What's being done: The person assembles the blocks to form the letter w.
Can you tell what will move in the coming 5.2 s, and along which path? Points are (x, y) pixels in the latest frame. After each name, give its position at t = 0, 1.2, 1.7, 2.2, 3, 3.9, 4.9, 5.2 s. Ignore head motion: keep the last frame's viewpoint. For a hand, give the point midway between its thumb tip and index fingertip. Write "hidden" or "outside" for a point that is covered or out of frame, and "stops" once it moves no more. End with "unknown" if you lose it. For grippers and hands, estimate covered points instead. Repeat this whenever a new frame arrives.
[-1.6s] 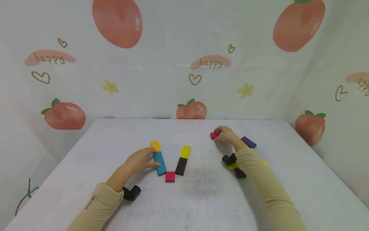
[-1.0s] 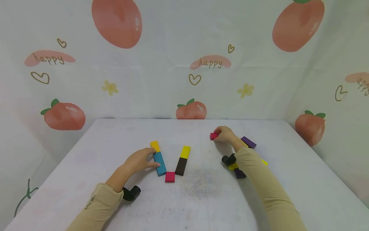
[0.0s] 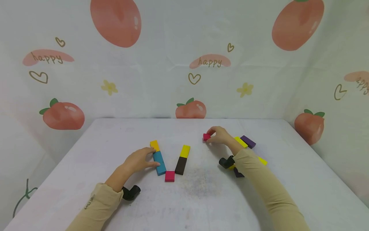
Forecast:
small red square block: (206, 137) (197, 141) (195, 143) stops
right hand: (206, 138) (196, 143) (194, 144) (193, 145) (192, 145) (210, 137) (239, 142) (239, 143)

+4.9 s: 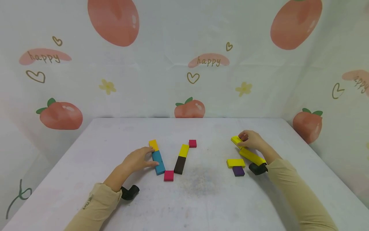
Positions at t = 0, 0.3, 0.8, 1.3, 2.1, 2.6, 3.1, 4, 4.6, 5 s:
short yellow block: (238, 142) (238, 142) (237, 142) (232, 138) (212, 145) (204, 149) stops
right hand: (238, 141) (238, 143) (239, 142) (232, 139) (213, 146) (205, 151) (204, 152) stops

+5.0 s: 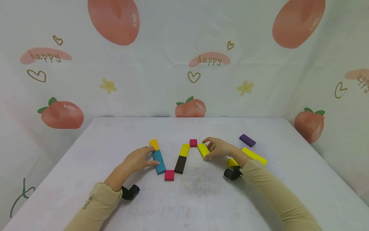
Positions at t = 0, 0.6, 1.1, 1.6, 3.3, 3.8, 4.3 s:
short yellow block: (232, 162) (232, 162) (232, 162) (232, 162) (234, 162) (232, 159) (227, 156)
right hand: (202, 151) (202, 151) (201, 151) (201, 151) (228, 165) (227, 160) (223, 157)

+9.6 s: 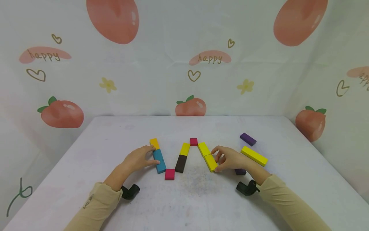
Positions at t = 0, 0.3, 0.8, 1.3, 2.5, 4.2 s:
small purple square block: (240, 171) (240, 171) (240, 171) (240, 171) (240, 169) (226, 172)

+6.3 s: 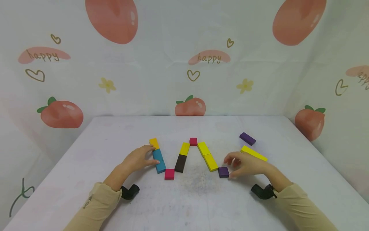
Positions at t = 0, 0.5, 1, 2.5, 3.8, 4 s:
long yellow block: (254, 153) (254, 153) (253, 156) (242, 155) (232, 154) (231, 153)
right hand: (227, 171) (244, 157) (249, 153) (238, 152) (229, 150) (229, 150)

